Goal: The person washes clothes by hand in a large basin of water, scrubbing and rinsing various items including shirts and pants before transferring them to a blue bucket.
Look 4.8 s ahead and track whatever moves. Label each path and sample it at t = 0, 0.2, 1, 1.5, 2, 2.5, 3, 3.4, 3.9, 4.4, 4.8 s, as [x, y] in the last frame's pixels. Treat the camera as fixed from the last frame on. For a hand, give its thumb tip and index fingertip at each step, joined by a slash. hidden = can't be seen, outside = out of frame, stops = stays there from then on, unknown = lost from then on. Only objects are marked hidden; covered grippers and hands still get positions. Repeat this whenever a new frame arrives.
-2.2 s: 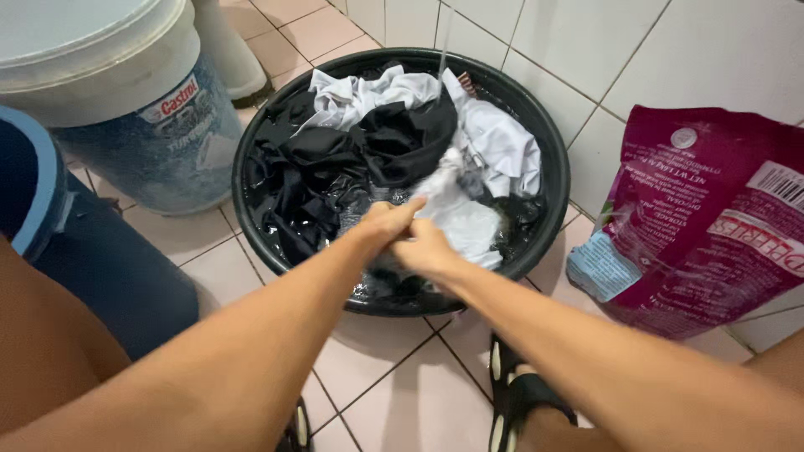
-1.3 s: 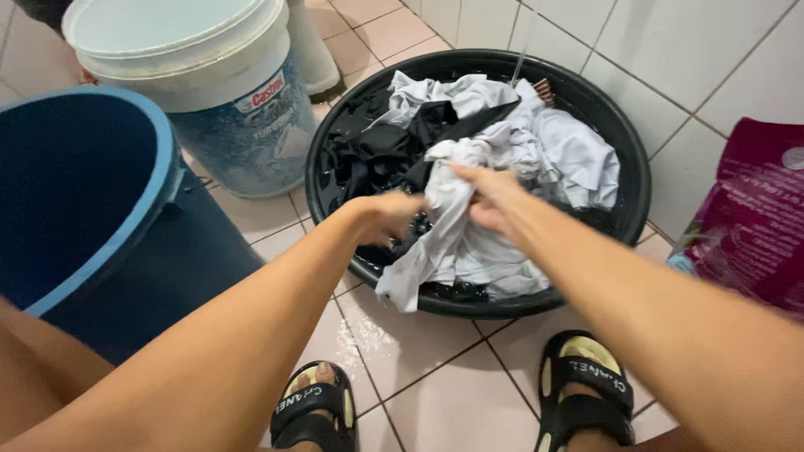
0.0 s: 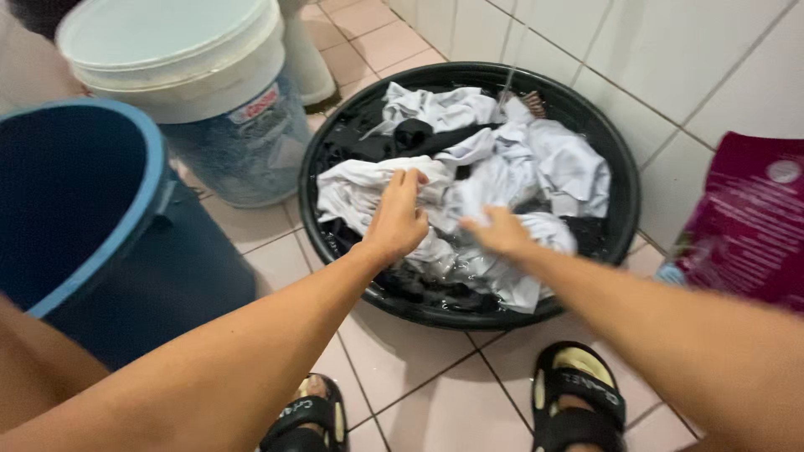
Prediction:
off-white garment: [371, 195] [340, 260] stops
white T-shirt with colorful print: [509, 251] [484, 247] [438, 253] [476, 223] [500, 257] [505, 277] [495, 264] [460, 227] [478, 198] [494, 200] [506, 188]
left hand: [414, 208]/[417, 178] [427, 239]/[432, 202] [393, 177]/[416, 192] [351, 152]/[369, 162] [486, 240]/[464, 264] [433, 278]/[421, 240] [449, 188]/[463, 201] [435, 150]/[434, 146] [411, 206]/[435, 210] [432, 99]/[471, 90] [428, 163]/[456, 184]
right hand: [459, 222]/[478, 221] [429, 247]/[433, 260] [438, 220]/[437, 224] [577, 178]/[579, 178] [534, 210]/[529, 210] [529, 228]/[522, 238] [505, 247]/[522, 223] [527, 180]/[487, 178] [560, 112]/[532, 99] [511, 177]/[474, 194] [541, 109]/[493, 111]

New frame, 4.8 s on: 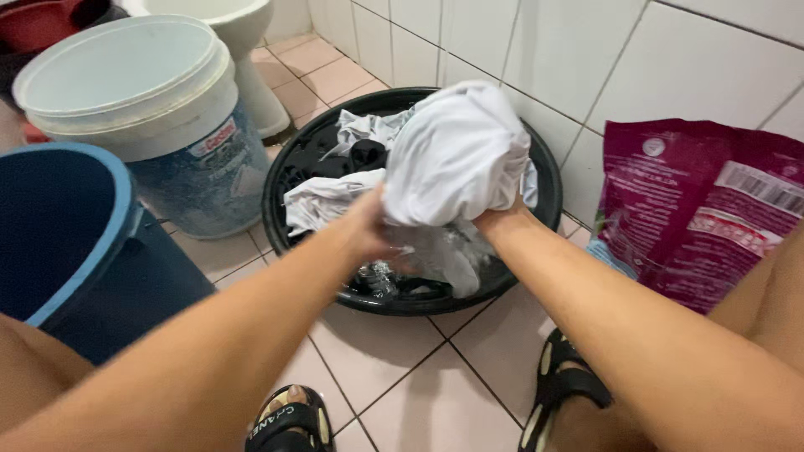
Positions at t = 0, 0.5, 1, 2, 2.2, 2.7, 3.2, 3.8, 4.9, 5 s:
white T-shirt with colorful print: [452, 176] [425, 192] [438, 212] [444, 247] [439, 230] [454, 196] [445, 235] [406, 252] [430, 220] [425, 234]
left hand: [395, 171]/[422, 188] [384, 88]/[416, 135] [415, 254]/[407, 224] [458, 185]/[433, 210] [433, 147]/[443, 177] [391, 193]/[395, 170] [424, 200]/[404, 206] [368, 254]/[337, 231] [405, 204]/[398, 192] [412, 165]/[418, 169]
right hand: [477, 117]/[444, 124] [469, 212]/[470, 183] [520, 197]/[505, 184] [504, 217]/[502, 216] [464, 269]/[470, 274] [512, 135]/[499, 141] [453, 218]/[448, 212] [413, 284]/[434, 290] [501, 118]/[495, 115] [465, 209]/[452, 176]

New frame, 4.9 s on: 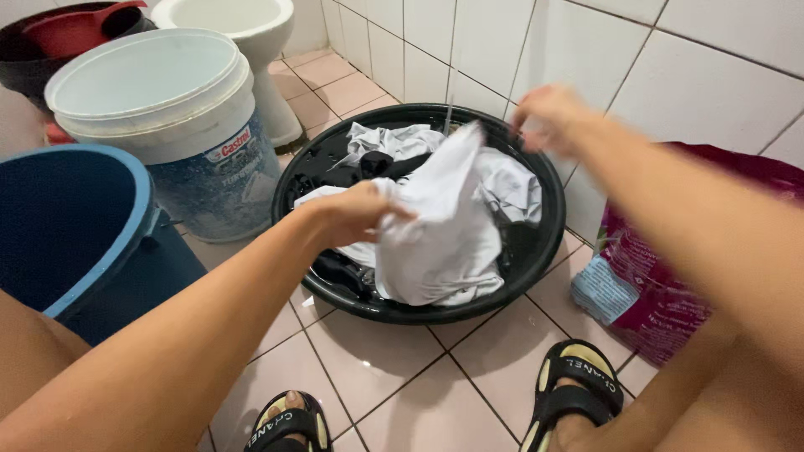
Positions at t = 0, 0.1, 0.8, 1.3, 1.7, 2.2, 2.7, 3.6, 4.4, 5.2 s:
white T-shirt with colorful print: [436, 226] [430, 240] [453, 202] [438, 239] [439, 239] [423, 213] [466, 174] [424, 227] [456, 244] [464, 265]
left hand: [412, 210]/[405, 199] [421, 173]/[426, 177] [438, 274]/[426, 238] [387, 185]/[407, 199] [367, 253]/[352, 238] [384, 141]/[400, 154] [405, 200]/[402, 192] [417, 172]/[361, 151] [441, 177]/[438, 205] [437, 292]/[448, 249]
right hand: [506, 129]/[501, 127] [470, 217]/[458, 185] [465, 110]/[452, 116] [440, 291]/[465, 244] [522, 186]/[525, 174] [448, 234]/[445, 221] [516, 72]/[508, 74] [450, 209]/[445, 208] [466, 194]/[462, 187] [479, 264]/[464, 236]

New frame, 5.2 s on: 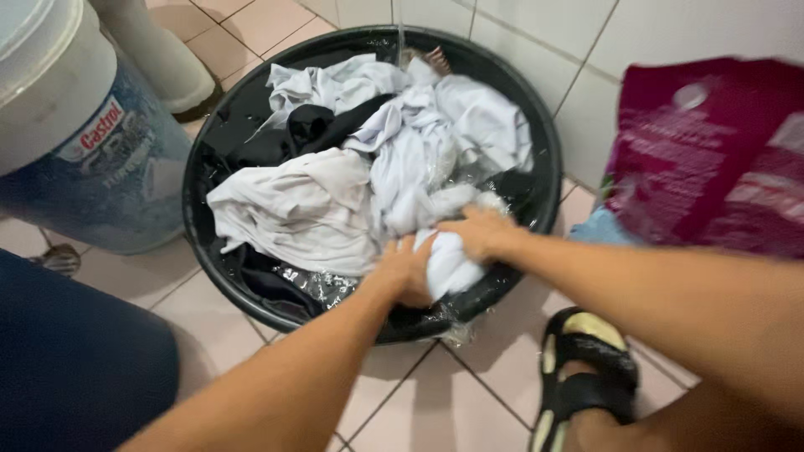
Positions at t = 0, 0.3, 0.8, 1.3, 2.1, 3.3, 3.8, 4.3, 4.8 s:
white T-shirt with colorful print: [450, 251] [440, 240] [432, 217] [397, 5] [433, 239] [447, 237] [421, 114] [413, 79] outside
left hand: [421, 294]/[428, 233] [433, 290]/[418, 255] [344, 196]/[360, 164] unknown
right hand: [469, 246]/[446, 211] [461, 262]/[452, 250] [536, 188]/[499, 170] outside [469, 257]/[463, 245] [437, 233]/[446, 234] outside outside [397, 162]/[405, 135]

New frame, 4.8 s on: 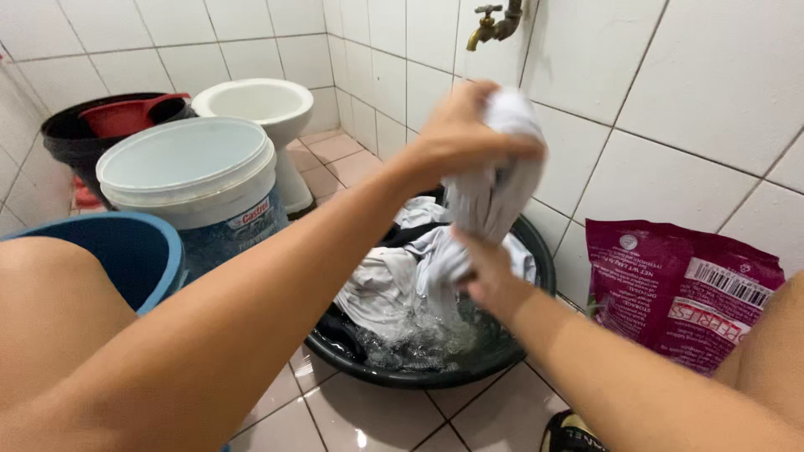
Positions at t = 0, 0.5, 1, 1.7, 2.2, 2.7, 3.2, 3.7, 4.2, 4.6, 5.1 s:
white T-shirt with colorful print: [487, 182] [444, 206] [458, 218] [402, 213] [428, 315] [300, 280] [49, 356] hidden hidden hidden hidden
plain bluish-white shirt: [433, 249] [433, 249] [433, 249] [433, 249] [433, 249] [433, 249] [433, 249] [433, 249] [433, 249] [433, 249] [456, 275]
left hand: [522, 156]/[493, 111] [414, 152]/[438, 159] [487, 204]/[479, 176] [433, 186]/[452, 204] [483, 290]/[460, 274] [230, 247]/[262, 264] [31, 235]/[127, 249] [417, 286]/[408, 298] [428, 313]/[424, 308] [422, 321]/[419, 307] [430, 305]/[439, 288]
right hand: [440, 246]/[446, 237] [468, 216]/[446, 208] [493, 239]/[432, 249] [388, 236]/[393, 203] [426, 344]/[415, 341] [305, 243]/[310, 231] [172, 208]/[168, 204] [471, 313]/[466, 309] [476, 318]/[469, 309] [446, 321]/[446, 307] [488, 359]/[489, 360]

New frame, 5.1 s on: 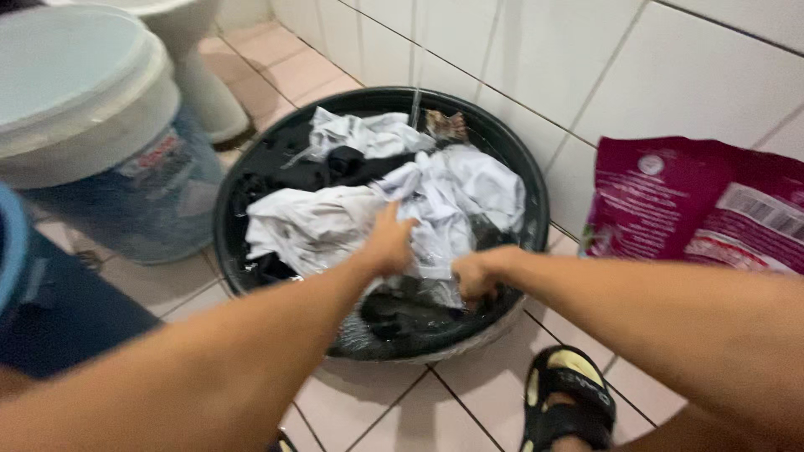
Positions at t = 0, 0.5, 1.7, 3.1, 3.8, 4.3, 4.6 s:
plain bluish-white shirt: [433, 220] [441, 213] [358, 301] [395, 226] [398, 264] [398, 292] [406, 298]
left hand: [405, 243]/[413, 220] [430, 289]/[434, 277] [336, 271]/[342, 268] [341, 88]/[351, 94] [343, 202]/[334, 212] [388, 292]/[371, 267] [403, 277]/[379, 264]
right hand: [474, 297]/[476, 297] [454, 221]/[460, 202] [419, 255]/[429, 259] [495, 44]/[497, 45] [500, 158]/[494, 160] [424, 272]/[424, 254] [414, 191]/[410, 208]

